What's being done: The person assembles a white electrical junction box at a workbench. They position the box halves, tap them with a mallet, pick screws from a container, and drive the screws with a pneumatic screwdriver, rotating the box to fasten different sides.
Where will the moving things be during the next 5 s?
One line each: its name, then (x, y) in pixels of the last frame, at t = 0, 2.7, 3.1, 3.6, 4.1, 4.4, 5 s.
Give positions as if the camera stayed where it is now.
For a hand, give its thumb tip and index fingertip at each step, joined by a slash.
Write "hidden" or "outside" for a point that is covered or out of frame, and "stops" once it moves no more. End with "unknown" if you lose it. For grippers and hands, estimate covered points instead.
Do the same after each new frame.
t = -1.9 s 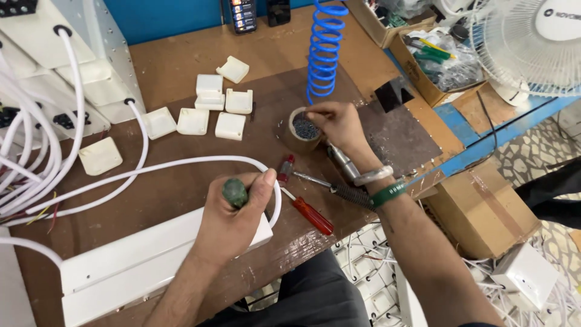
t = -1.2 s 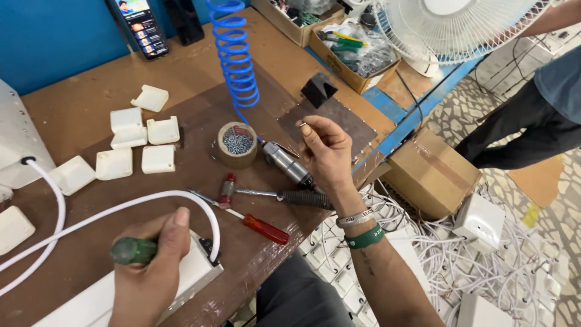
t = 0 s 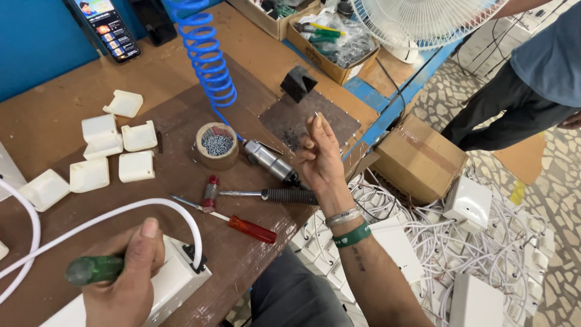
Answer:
green-handled screwdriver: (98, 270) (159, 276) (145, 280) (136, 285) (138, 284) (136, 286) (133, 291)
small silver screw: (317, 114) hidden hidden hidden hidden (347, 152) (315, 176)
left hand: (149, 229)/(151, 275) (175, 269)/(182, 281) (174, 256)/(173, 298) (175, 253)/(171, 302) (176, 251)/(177, 295) (174, 252)/(174, 295) (175, 254)/(173, 301)

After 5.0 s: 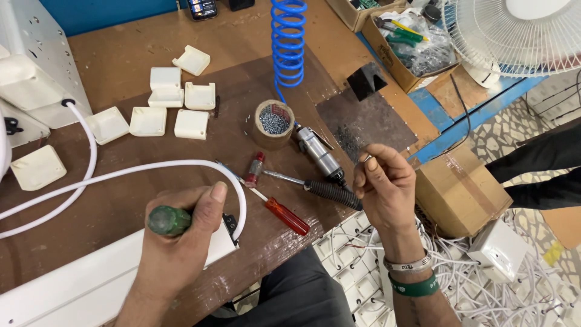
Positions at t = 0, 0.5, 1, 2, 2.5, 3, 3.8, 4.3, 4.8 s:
green-handled screwdriver: (170, 221) (166, 221) (161, 220) (209, 187) (133, 179) (94, 251) stops
small silver screw: (368, 158) (372, 159) (374, 155) (312, 133) (307, 159) (235, 224) hidden hidden hidden
left hand: (226, 193)/(213, 237) (226, 191)/(213, 235) (221, 192)/(211, 235) (211, 190)/(207, 234) (145, 189)/(108, 188) (242, 254)/(191, 209) (236, 253)/(197, 218) (238, 251)/(200, 222) (243, 249)/(200, 222)
right hand: (373, 162)/(370, 149) (377, 162)/(374, 154) (377, 160)/(376, 154) (313, 138)/(314, 131) (310, 163)/(309, 156) (239, 233)/(231, 226) (218, 232)/(209, 230) (223, 230)/(210, 228) (219, 233)/(207, 227)

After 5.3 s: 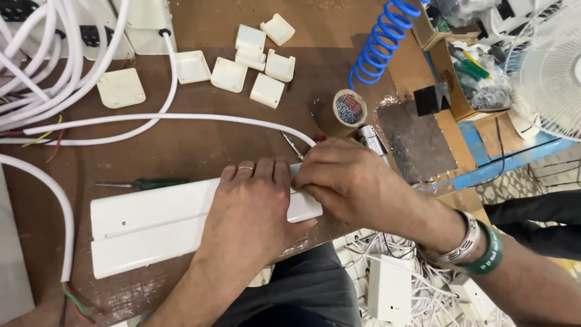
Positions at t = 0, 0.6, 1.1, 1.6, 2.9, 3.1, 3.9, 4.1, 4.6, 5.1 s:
white junction box with cable: (207, 219) (211, 218) (211, 220) (210, 216) (207, 212) (206, 212) (205, 206) (202, 208) (206, 207) (207, 208)
silver pneumatic screwdriver with blue hose: (373, 145) (373, 145) (373, 145) (378, 135) (412, 108) (401, 113) (383, 128) (378, 121) (383, 126) (375, 137)
left hand: (313, 217)/(274, 181) (309, 218)/(280, 177) (313, 217)/(278, 179) (309, 218)/(273, 167) (306, 217)/(265, 168) (306, 216)/(265, 170) (302, 215)/(265, 171) (302, 215)/(265, 172) (302, 216)/(265, 168) (303, 215)/(267, 174)
right hand: (308, 192)/(300, 182) (311, 190)/(303, 181) (310, 187)/(317, 169) (372, 149)/(384, 137) (342, 134)/(343, 100) (329, 141)/(330, 108) (323, 198)/(308, 160) (319, 188)/(306, 150) (315, 190)/(315, 152) (308, 196)/(312, 157)

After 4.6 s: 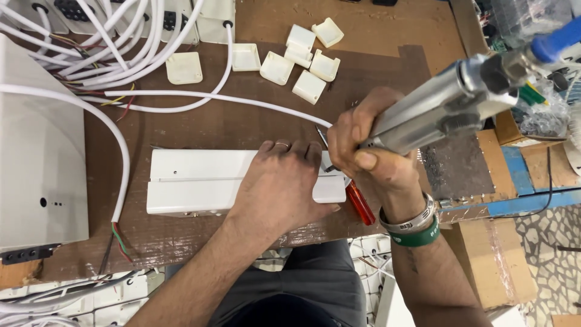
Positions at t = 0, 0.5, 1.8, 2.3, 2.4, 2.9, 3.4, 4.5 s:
silver pneumatic screwdriver with blue hose: (427, 112) (417, 122) (422, 169) (448, 190) (453, 189) (479, 148) (243, 124) (83, 101)
small silver screw: hidden hidden hidden hidden hidden hidden (113, 248) (87, 234)
left hand: (330, 206)/(302, 157) (331, 205)/(303, 162) (326, 160)/(325, 143) (337, 117)/(340, 114) (338, 118)/(340, 115) (345, 113)/(347, 104) (157, 209)/(153, 184) (144, 204)/(114, 161)
right hand: (356, 162)/(360, 131) (349, 168)/(356, 136) (407, 177)/(413, 180) (443, 187)/(429, 173) (443, 188)/(432, 174) (481, 141)/(458, 124) (241, 80)/(219, 81) (28, 89)/(10, 41)

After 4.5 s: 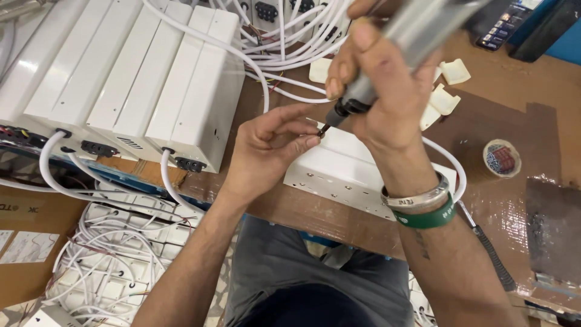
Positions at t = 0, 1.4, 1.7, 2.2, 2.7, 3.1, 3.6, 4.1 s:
white junction box with cable: (365, 174) (363, 176) (370, 177) (371, 171) (371, 169) (372, 167) (383, 168) (383, 168)
silver pneumatic screwdriver with blue hose: (399, 50) (408, 41) (420, 42) (407, 44) (390, 54) (397, 55) (527, 74) outside
left hand: (315, 144)/(313, 107) (349, 201)/(319, 129) (356, 195)/(327, 129) (355, 189)/(327, 128) (354, 171)/(310, 133) (351, 165)/(315, 125) (372, 166)/(375, 158) (457, 218)/(461, 214)
right hand: (359, 39)/(364, 13) (368, 42)/(379, 8) (394, 33)/(392, 11) (376, 41)/(374, 19) (351, 69)/(350, 44) (367, 64)/(365, 40) (458, 76)/(455, 48) outside

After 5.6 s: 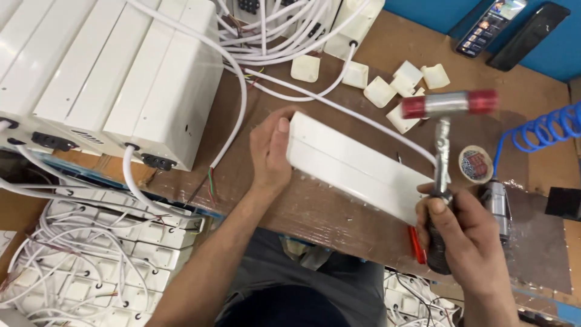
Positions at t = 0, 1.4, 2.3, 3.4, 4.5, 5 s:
white junction box with cable: (361, 171) (367, 151) (362, 146) (345, 169) (345, 168) (358, 154)
red-tipped mallet: (441, 177) (514, 249) (436, 224) (405, 171) (382, 149) (486, 209)
left hand: (282, 123)/(300, 113) (308, 119)/(321, 97) (309, 98)/(321, 89) (263, 124)/(297, 114) (264, 127)/(298, 117) (279, 112)/(306, 106)
right hand: (436, 203)/(422, 191) (485, 244)/(453, 249) (430, 218)/(410, 241) (408, 204)/(402, 147) (384, 185)/(372, 133) (470, 230)/(490, 208)

